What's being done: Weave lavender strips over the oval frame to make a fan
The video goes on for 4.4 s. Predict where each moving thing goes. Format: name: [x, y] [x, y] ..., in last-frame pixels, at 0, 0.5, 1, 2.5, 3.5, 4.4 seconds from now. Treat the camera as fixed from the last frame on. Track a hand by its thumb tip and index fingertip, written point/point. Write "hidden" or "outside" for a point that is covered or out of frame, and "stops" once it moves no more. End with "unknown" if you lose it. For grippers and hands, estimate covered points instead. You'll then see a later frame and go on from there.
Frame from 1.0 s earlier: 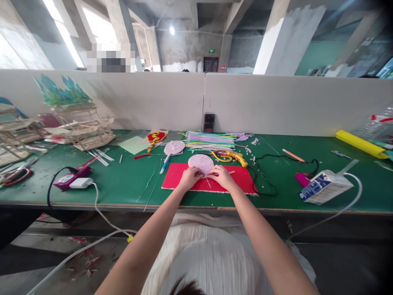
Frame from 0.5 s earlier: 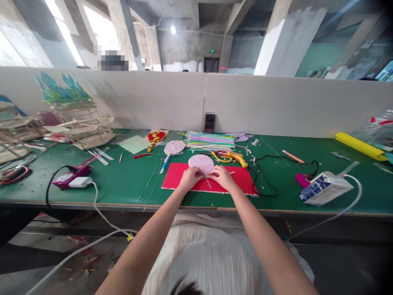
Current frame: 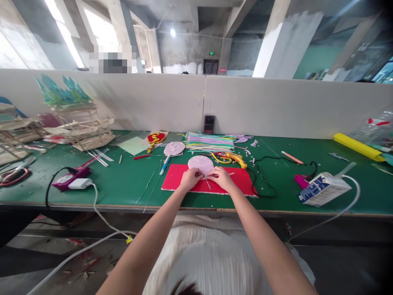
left hand: [201, 176]/[202, 176] [201, 177]/[202, 176] [202, 177]/[202, 176] [201, 178]/[202, 176] [201, 177]/[202, 176] [198, 166]/[195, 166]

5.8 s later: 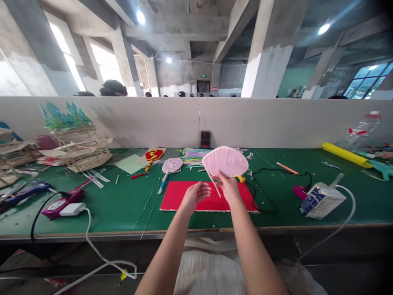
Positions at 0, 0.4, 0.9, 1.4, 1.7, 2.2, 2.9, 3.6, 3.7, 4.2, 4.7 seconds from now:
large lavender oval fan with cream trim: [225, 162] [225, 163] [220, 168] [220, 171] [218, 172] [219, 171] [219, 167] [217, 167] [216, 167] [220, 167] [220, 167]
right hand: [217, 171]/[218, 170] [218, 173]/[217, 174] [216, 177]/[216, 182] [216, 180]/[217, 184] [216, 181]/[215, 185] [216, 181]/[217, 185] [208, 182]/[208, 175] [215, 177]/[208, 176] [219, 175]/[207, 177] [213, 178]/[209, 180] unknown

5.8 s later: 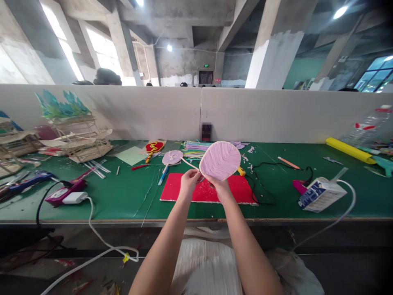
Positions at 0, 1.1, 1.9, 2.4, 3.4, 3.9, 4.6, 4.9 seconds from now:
large lavender oval fan with cream trim: [220, 161] [221, 163] [219, 164] [219, 163] [221, 164] [223, 164] [232, 167] [230, 167]
left hand: [204, 171]/[200, 173] [197, 173]/[199, 172] [198, 174]/[200, 174] [196, 174]/[199, 174] [209, 188]/[213, 183] [217, 195]/[214, 182] [207, 176]/[219, 180] [213, 178]/[217, 181]

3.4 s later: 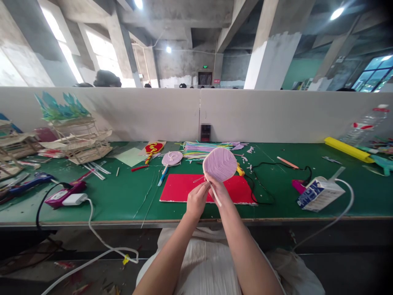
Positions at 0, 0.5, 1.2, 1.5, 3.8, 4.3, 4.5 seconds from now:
large lavender oval fan with cream trim: [220, 165] [222, 165] [231, 167] [229, 167] [225, 163] [232, 166] [232, 166]
left hand: [208, 189]/[212, 183] [216, 195]/[213, 182] [206, 177]/[218, 180] [212, 178]/[216, 181] [200, 173]/[202, 175] [211, 179]/[212, 182] [211, 179]/[211, 183]
right hand: [205, 175]/[207, 172] [208, 173]/[209, 172] [215, 173]/[216, 172] [213, 173]/[214, 172] [213, 167]/[216, 163] [214, 171]/[214, 169] [213, 170]/[213, 169]

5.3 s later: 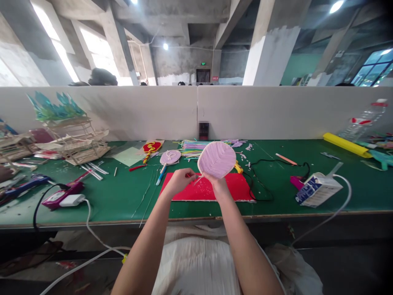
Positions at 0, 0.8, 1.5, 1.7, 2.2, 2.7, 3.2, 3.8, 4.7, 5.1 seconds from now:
large lavender oval fan with cream trim: [217, 161] [230, 160] [221, 161] [218, 162] [221, 159] [231, 160] [228, 162] [217, 161] [232, 161] [229, 160]
left hand: [197, 176]/[196, 180] [205, 178]/[205, 182] [205, 176]/[203, 179] [202, 175]/[200, 176] [199, 176]/[199, 178] [208, 178]/[208, 180] [212, 179]/[211, 185] [198, 180]/[199, 182] [213, 178]/[212, 184] [207, 178]/[204, 184]
right hand: [204, 172]/[208, 164] [209, 169]/[211, 167] [208, 171]/[208, 169] [207, 172]/[208, 170] [208, 172]/[210, 164] [213, 168]/[216, 165] [213, 169]/[211, 170] [207, 176]/[207, 168] [214, 169]/[211, 171] [213, 170]/[214, 169]

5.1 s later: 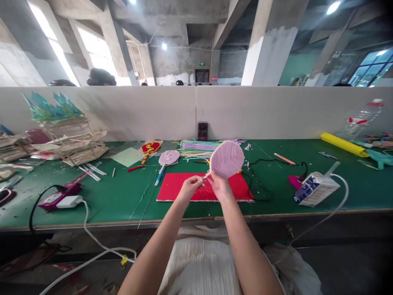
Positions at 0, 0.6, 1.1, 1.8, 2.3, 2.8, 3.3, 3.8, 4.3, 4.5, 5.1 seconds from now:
large lavender oval fan with cream trim: [227, 160] [220, 160] [233, 160] [219, 161] [222, 159] [232, 162] [226, 163] [221, 161] [232, 159] [237, 161] [231, 162]
right hand: [212, 171]/[213, 169] [207, 175]/[212, 166] [212, 169]/[216, 167] [209, 173]/[209, 171] [207, 172]/[212, 165] [213, 169]/[216, 168] [212, 170]/[213, 170] [209, 174]/[212, 167] [212, 169]/[219, 163] [215, 169]/[222, 163] [212, 170]/[214, 167]

